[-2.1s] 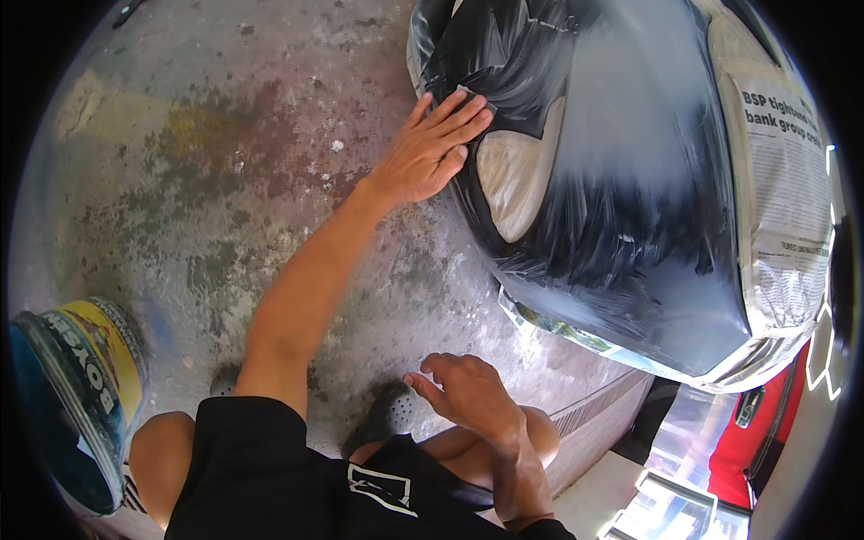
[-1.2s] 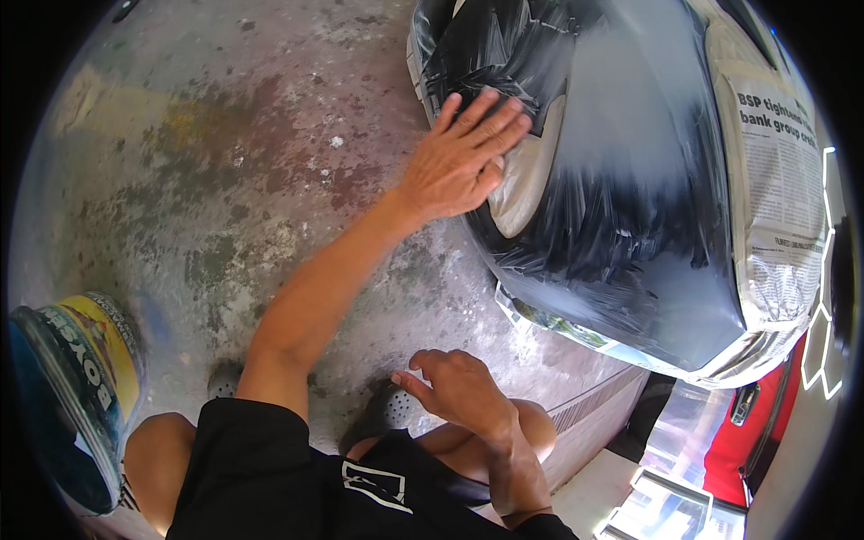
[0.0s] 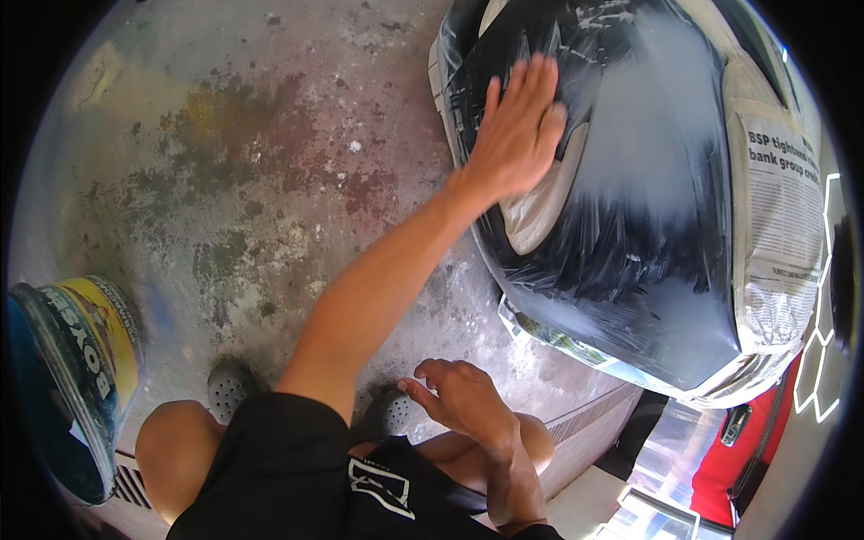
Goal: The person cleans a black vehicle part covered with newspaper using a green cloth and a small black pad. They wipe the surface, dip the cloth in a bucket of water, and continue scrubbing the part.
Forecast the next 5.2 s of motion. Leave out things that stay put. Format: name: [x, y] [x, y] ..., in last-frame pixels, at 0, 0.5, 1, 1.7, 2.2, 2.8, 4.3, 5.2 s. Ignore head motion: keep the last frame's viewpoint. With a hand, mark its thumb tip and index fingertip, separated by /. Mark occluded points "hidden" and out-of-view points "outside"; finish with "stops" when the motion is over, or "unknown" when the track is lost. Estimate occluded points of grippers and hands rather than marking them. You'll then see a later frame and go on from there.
small black sanding pad: [540, 89] [582, 95] [626, 104] [617, 114] [615, 194] [666, 184] [681, 35] [706, 56]
left hand: [560, 123]/[546, 72] [550, 40]/[523, 17] [663, 143]/[625, 78] [649, 138]/[620, 81] [646, 233]/[633, 158] [693, 234]/[682, 152] [709, 84]/[693, 48] [701, 89]/[710, 89]
right hand: [407, 383]/[426, 384] [412, 371]/[429, 379] [417, 378]/[431, 372] [412, 384]/[426, 382] [426, 390]/[440, 387] [420, 393]/[430, 382] [394, 398]/[414, 387] [403, 407]/[420, 392]

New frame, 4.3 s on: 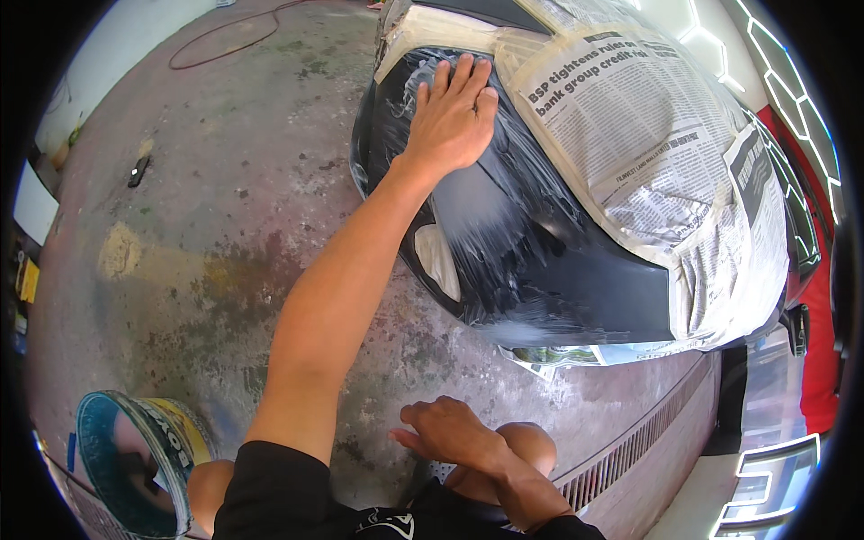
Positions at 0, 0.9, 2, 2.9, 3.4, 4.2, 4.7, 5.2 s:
small black sanding pad: [459, 76] [470, 81] [466, 90] [433, 72] [447, 81] [432, 105] [416, 110] [515, 199]
left hand: [492, 95]/[483, 70] [482, 108]/[499, 97] [476, 111]/[493, 88] [457, 82]/[457, 56] [466, 90]/[450, 67] [449, 102]/[427, 84] [449, 127]/[446, 95] [552, 210]/[513, 157]
right hand: [396, 435]/[416, 427] [400, 438]/[418, 429] [408, 446]/[430, 435] [411, 444]/[431, 434] [410, 440]/[435, 432] [404, 433]/[423, 425] [397, 441]/[417, 434] [410, 441]/[429, 432]

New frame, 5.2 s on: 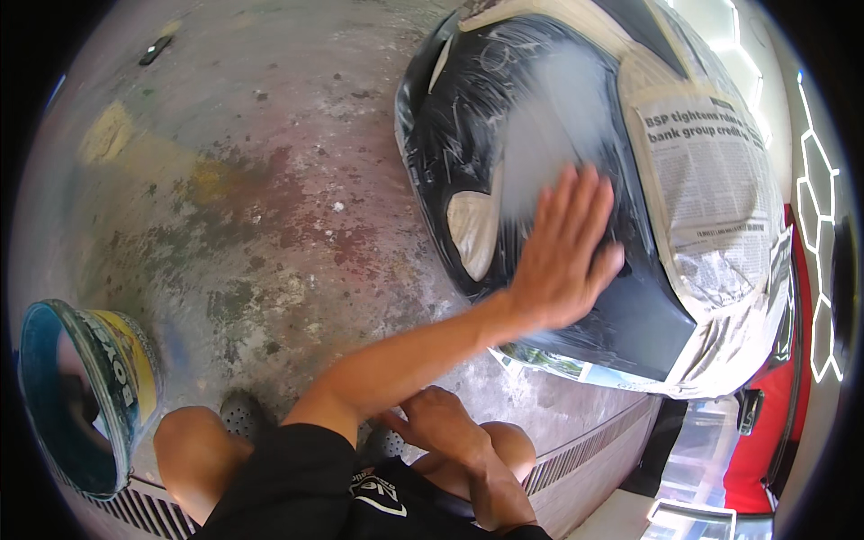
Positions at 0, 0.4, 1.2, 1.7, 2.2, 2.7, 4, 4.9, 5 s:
small black sanding pad: [581, 200] [529, 111] hidden hidden hidden [429, 185] [466, 172] [488, 96] [503, 134]
left hand: [616, 226]/[591, 158] [554, 105]/[518, 77] [475, 53]/[463, 44] [452, 95]/[435, 83] [444, 177]/[432, 149] [437, 213]/[445, 181] [483, 187]/[492, 148] [516, 118]/[506, 83] [530, 141]/[515, 100]

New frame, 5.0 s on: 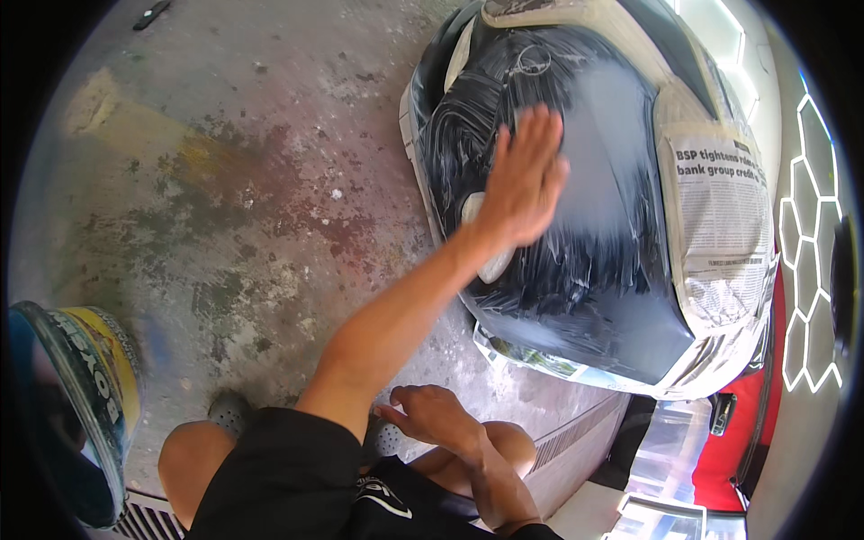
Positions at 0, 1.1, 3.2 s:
small black sanding pad: [537, 135] [571, 209] hidden
left hand: [568, 148]/[551, 102] [605, 266]/[582, 199] [603, 41]/[582, 28]
right hand: [380, 409]/[400, 406] [383, 431]/[396, 425] [363, 416]/[382, 401]

